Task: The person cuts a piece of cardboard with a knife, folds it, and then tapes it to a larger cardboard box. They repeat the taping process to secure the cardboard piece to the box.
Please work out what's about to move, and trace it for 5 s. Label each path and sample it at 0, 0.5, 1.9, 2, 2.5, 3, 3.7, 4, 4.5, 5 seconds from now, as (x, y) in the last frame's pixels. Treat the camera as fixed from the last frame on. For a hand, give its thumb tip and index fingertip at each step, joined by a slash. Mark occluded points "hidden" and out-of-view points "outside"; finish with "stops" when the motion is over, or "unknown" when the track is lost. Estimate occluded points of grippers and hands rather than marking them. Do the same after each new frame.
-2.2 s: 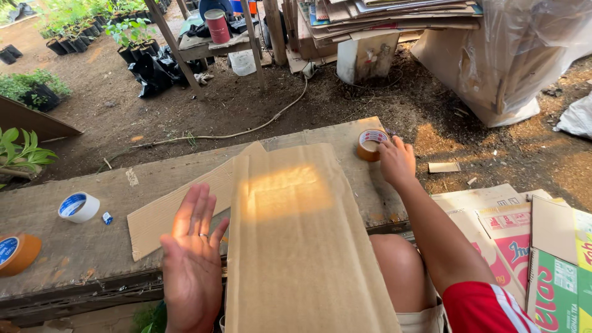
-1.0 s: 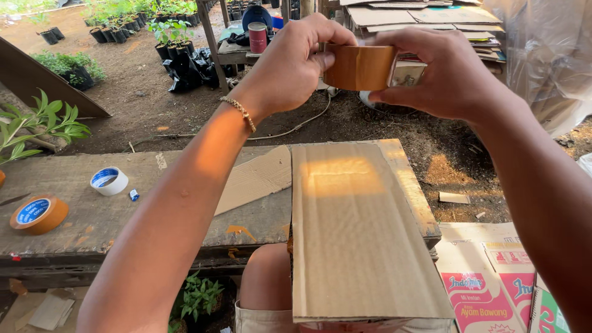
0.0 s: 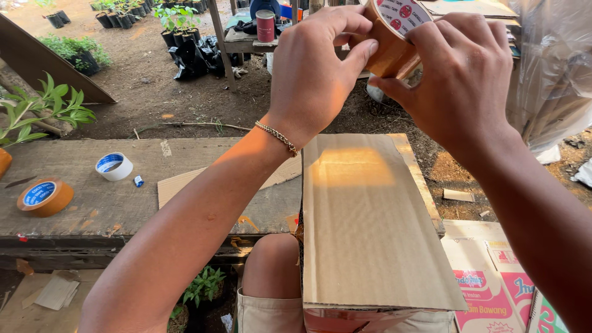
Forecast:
brown tape roll with red-and-white core: (396, 37) (384, 64) (401, 50) (405, 50) (370, 75) (433, 128) (424, 152) (421, 159) (411, 157) (409, 162)
left hand: (372, 41)/(368, 26) (354, 42)/(351, 38) (327, 33)/(343, 39) (323, 39)/(344, 37) (291, 109)/(296, 84) (272, 173)/(268, 157) (273, 178)/(270, 166) (273, 181)/(267, 168) (292, 196)/(290, 185) (301, 200)/(300, 193)
right hand: (384, 86)/(421, 57) (375, 109)/(401, 60) (453, 26)/(433, 37) (448, 51)/(423, 41) (431, 104)/(404, 30) (446, 122)/(413, 73) (431, 154)/(402, 111) (430, 160)/(402, 118) (398, 155)/(382, 117) (397, 157)/(380, 123)

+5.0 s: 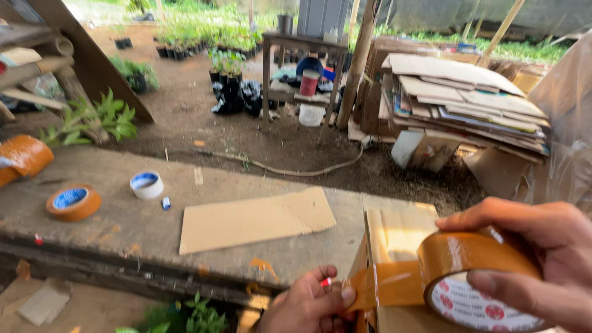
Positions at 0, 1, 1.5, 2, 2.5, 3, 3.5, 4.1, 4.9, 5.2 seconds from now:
brown tape roll with red-and-white core: (483, 280) (513, 284) (512, 282) (512, 293) (507, 302) (497, 300) (497, 303) (504, 299) (493, 291) (488, 294)
cardboard box with cardboard cover sheet: (402, 277) (402, 277) (402, 277) (435, 326) outside outside outside outside outside outside
left hand: (344, 288)/(336, 273) (365, 308)/(340, 282) (304, 263)/(323, 210) outside/(367, 247) outside/(287, 233) outside/(392, 213) outside/(412, 205) outside/(436, 213) outside outside
right hand: (478, 278)/(452, 230) (522, 278)/(483, 232) (513, 274)/(482, 227) (508, 286)/(477, 232) (500, 302)/(468, 252) (494, 315)/(462, 259) (497, 326)/(466, 267) (501, 309)/(466, 251) (479, 303)/(454, 250) (473, 308)/(448, 252)

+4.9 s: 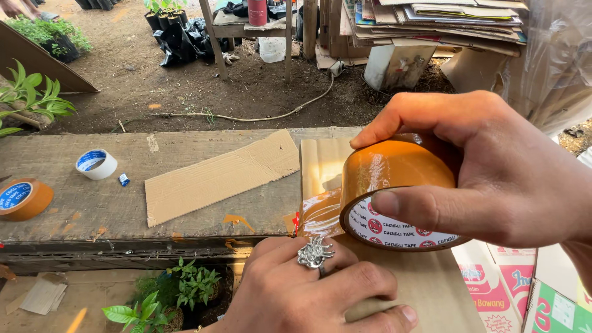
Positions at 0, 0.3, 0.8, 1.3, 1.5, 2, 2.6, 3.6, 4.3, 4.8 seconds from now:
brown tape roll with red-and-white core: (403, 194) (397, 199) (409, 204) (407, 200) (410, 201) (406, 207) (385, 216) (465, 265) (446, 267) (448, 261)
cardboard box with cardboard cover sheet: (388, 262) (390, 265) (372, 273) (369, 256) (374, 256) (389, 267) (340, 284) (395, 209) (443, 198) (432, 187)
left hand: (391, 328)/(384, 318) (390, 326)/(379, 318) (353, 330)/(358, 276) (361, 298)/(314, 123) (368, 292)/(323, 122) (378, 301)/(331, 113) (321, 258)/(276, 141) (384, 247)/(367, 170) (449, 258)/(424, 228) (444, 241)/(473, 239)
right hand: (386, 210)/(368, 160) (378, 217)/(361, 163) (401, 216)/(375, 160) (399, 217)/(374, 162) (416, 160)/(366, 158) (401, 174)/(357, 168) (389, 184)/(366, 216) (449, 241)/(471, 259) (438, 240)/(451, 258) (439, 236)/(450, 254)

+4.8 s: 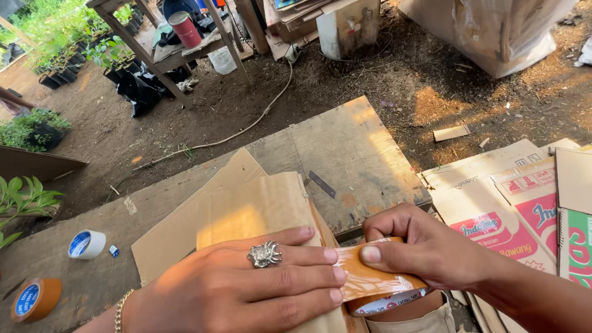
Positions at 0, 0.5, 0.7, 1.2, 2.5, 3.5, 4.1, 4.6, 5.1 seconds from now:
brown tape roll with red-and-white core: (384, 277) (379, 281) (376, 290) (360, 291) (365, 282) (375, 322) (396, 317) (379, 284) (401, 230)
thin dark cutter blade: (322, 184) (322, 184) (322, 184) (322, 184) (358, 157) (357, 317) (361, 203) (371, 200) (371, 200)
cardboard box with cardboard cover sheet: (268, 250) (258, 252) (260, 248) (258, 244) (250, 251) (260, 317) (278, 309) (288, 271) (282, 267)
left hand: (297, 315)/(332, 301) (292, 329)/(313, 308) (286, 325)/(304, 309) (301, 332)/(307, 316) outside/(285, 320) outside outside outside/(333, 319) outside/(283, 323)
right hand: (367, 251)/(388, 266) (386, 232)/(382, 261) (368, 248)/(369, 274) (333, 248)/(362, 268) (382, 154)/(358, 152) (382, 317)/(378, 312) (362, 194)/(362, 191) (358, 255)/(383, 264) (375, 214)/(413, 224)

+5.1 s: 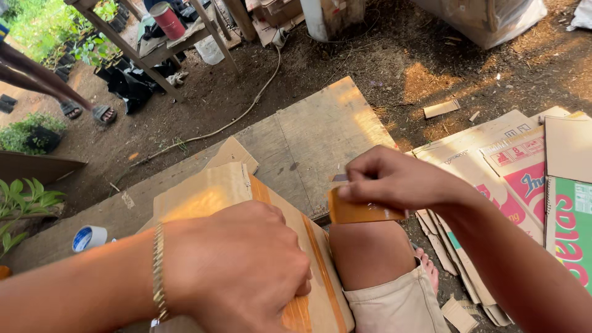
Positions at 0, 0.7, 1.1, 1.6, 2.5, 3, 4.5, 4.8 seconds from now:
brown tape roll with red-and-white core: (366, 205) (307, 139) (134, 199) (117, 235) (228, 207) (262, 194) (233, 214) (216, 225)
cardboard box with cardboard cover sheet: (250, 245) (262, 258) (262, 258) (262, 258) (262, 258) (262, 258) (262, 258) (252, 270)
left hand: (276, 325)/(253, 296) (263, 170)/(252, 120) (65, 224)/(101, 201) (96, 271)/(134, 265) (166, 257)/(185, 261) (210, 249)/(226, 261) outside/(140, 304) outside
right hand: (342, 192)/(377, 200) (334, 113)/(354, 130) (128, 194)/(170, 165) (59, 200)/(139, 207) (187, 164)/(197, 157) (206, 154)/(215, 144) (173, 170)/(199, 169) (149, 183)/(178, 179)

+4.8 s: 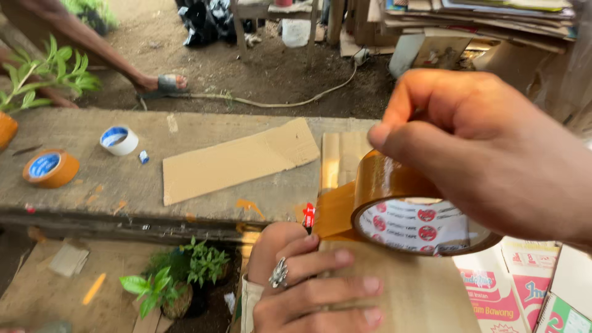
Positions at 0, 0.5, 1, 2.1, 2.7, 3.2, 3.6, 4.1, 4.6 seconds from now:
brown tape roll with red-and-white core: (424, 205) (391, 213) (394, 210) (449, 277) (431, 276) (418, 268) (419, 277) (414, 282) (401, 288)
cardboard box with cardboard cover sheet: (388, 259) (358, 258) (374, 255) (362, 220) (350, 224) (411, 211) (402, 211) (386, 208) (359, 225)
left hand: (360, 318)/(369, 318) (293, 274)/(306, 247) (359, 297)/(292, 126) (345, 290)/(326, 164) (390, 253)/(406, 182) (411, 284)/(445, 226) (383, 265)/(422, 259) (395, 280)/(408, 274) (365, 295)/(372, 289)
right hand: (378, 135)/(392, 145) (350, 146)/(371, 161) (430, 171)/(415, 192) (434, 252)/(454, 273) (424, 241)/(414, 260) (418, 234)/(428, 263) (440, 239)/(420, 263) (403, 235)/(419, 271) (376, 235)/(388, 264)

